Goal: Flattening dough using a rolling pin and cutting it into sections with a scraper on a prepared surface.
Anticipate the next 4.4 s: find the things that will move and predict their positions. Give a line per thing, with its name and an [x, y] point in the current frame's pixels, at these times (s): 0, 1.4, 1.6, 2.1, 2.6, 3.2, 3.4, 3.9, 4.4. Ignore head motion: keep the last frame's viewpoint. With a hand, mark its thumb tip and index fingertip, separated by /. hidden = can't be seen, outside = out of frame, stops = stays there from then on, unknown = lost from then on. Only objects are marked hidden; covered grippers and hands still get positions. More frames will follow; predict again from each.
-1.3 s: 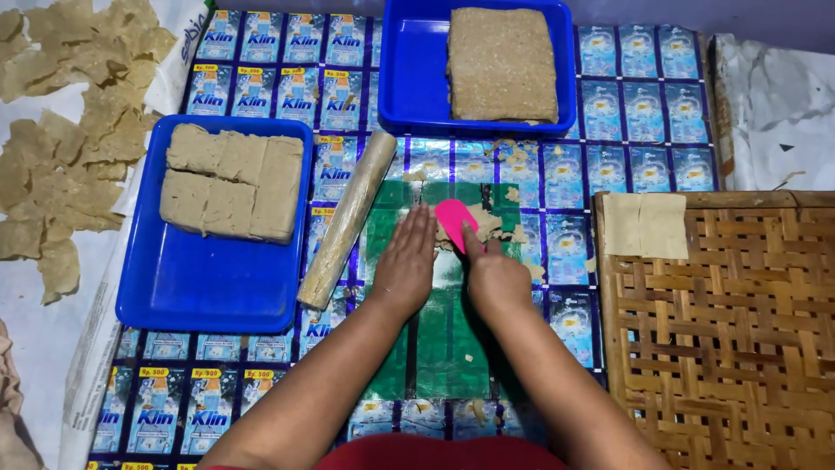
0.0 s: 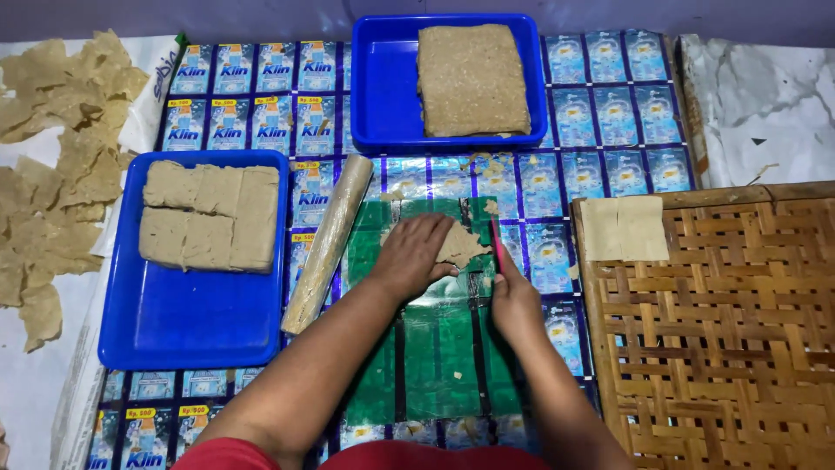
plastic-wrapped rolling pin: [327, 244] [354, 265] [434, 295] [432, 247] [426, 254] [430, 259] [430, 241] [431, 246] [429, 268]
pink plastic scraper: [501, 266] [530, 339] [511, 373] stops
small piece of tan dough: [454, 243] [434, 247] stops
left hand: [457, 271]/[450, 216] [355, 302]/[337, 260] [407, 319]/[419, 272] [408, 237]/[385, 230] [387, 235]/[378, 234] [392, 242]/[389, 210] [387, 213]/[386, 177] [383, 216]/[385, 182] [395, 249]/[392, 220]
right hand: [499, 278]/[499, 246] [536, 334]/[539, 312] [492, 282]/[497, 254] [470, 218]/[487, 229] [466, 229]/[481, 240] [464, 238]/[473, 203] [463, 212]/[465, 178] [462, 207]/[469, 174] [460, 248]/[479, 212]

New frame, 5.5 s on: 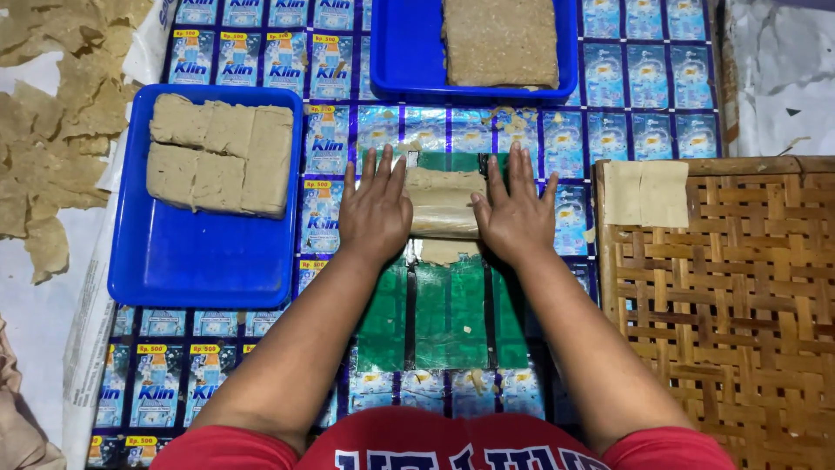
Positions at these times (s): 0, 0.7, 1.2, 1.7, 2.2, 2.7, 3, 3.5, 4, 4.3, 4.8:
plastic-wrapped rolling pin: [445, 221] [489, 185] [535, 184] [458, 252] [452, 213] [443, 243] [443, 263] [447, 208] [444, 254] [441, 235] [435, 229]
left hand: [403, 194]/[401, 161] [437, 329]/[456, 304] [451, 289]/[458, 248] [425, 250]/[421, 213] [406, 169]/[401, 136] [404, 227]/[398, 194] [404, 271]/[394, 233] [409, 166]/[399, 134] [413, 266]/[403, 228] [404, 226]/[393, 198] [395, 214]/[387, 181]
right hand: [474, 194]/[492, 162] [516, 242]/[538, 202] [550, 239]/[577, 204] [492, 271]/[492, 234] [480, 182]/[488, 152] [469, 248]/[495, 203] [468, 289]/[499, 246] [475, 175]/[506, 137] [491, 261]/[485, 224] [467, 232]/[491, 189] [462, 227]/[492, 184]

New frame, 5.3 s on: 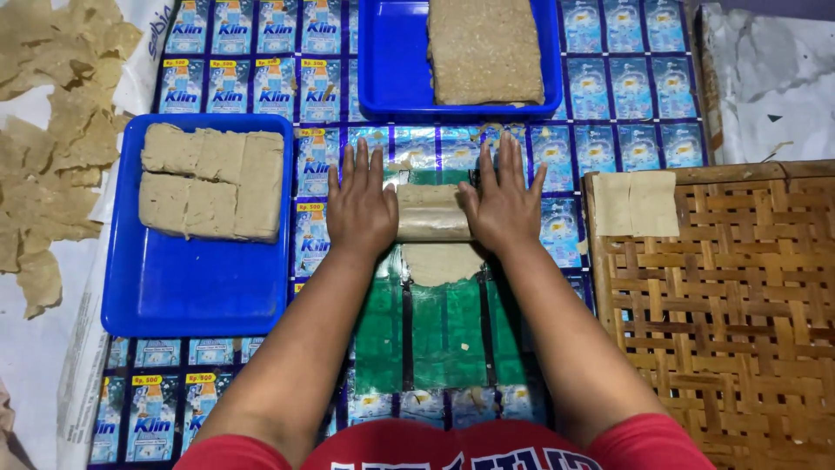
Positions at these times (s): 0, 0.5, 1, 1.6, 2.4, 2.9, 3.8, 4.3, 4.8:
plastic-wrapped rolling pin: [433, 223] [436, 279] [438, 241] [442, 262] [384, 250] stops
pink plastic scraper: [536, 319] [536, 319] [536, 319] [536, 319] [572, 363] [547, 412] [497, 363] [490, 313] [420, 385]
small piece of tan dough: [438, 235] [445, 236] [442, 235] [448, 230] [461, 233] stops
left hand: [390, 188]/[377, 153] [393, 291]/[386, 254] [407, 219]/[390, 187] [406, 273]/[400, 238] [390, 303]/[365, 282] [394, 319]/[369, 287] stops
right hand: [458, 185]/[482, 150] [466, 296]/[490, 254] [465, 223]/[491, 186] [470, 272]/[485, 232] [556, 304]/[567, 296] [523, 306]/[547, 293] [500, 290]/[515, 277] [499, 256]/[514, 242] [450, 302]/[464, 289]

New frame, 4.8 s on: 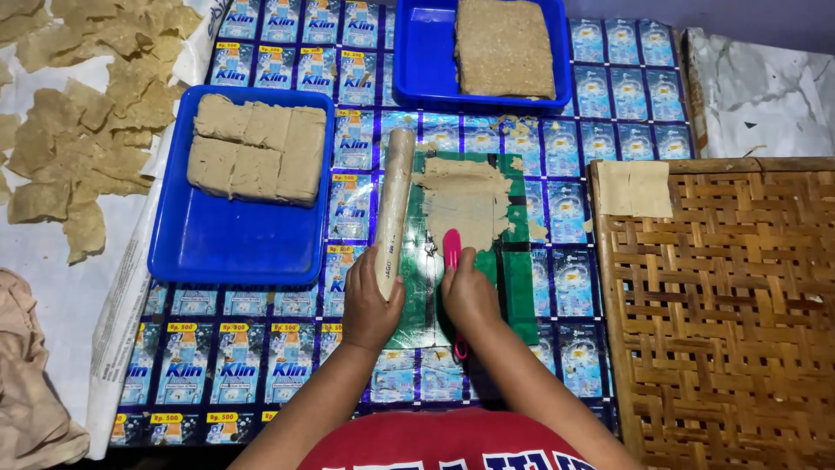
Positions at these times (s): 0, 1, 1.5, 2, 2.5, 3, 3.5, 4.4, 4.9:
pink plastic scraper: [454, 285] [438, 234] [582, 215] [573, 202] [523, 197] [519, 205] [550, 246] [512, 265] [497, 301]
right hand: [451, 270]/[465, 259] [437, 229]/[449, 218] [557, 221]/[558, 213] [540, 202]/[541, 208] [494, 205]/[498, 201] [496, 214]/[496, 209] [527, 246]/[526, 247] [499, 256]/[507, 260] [482, 294]/[476, 279]

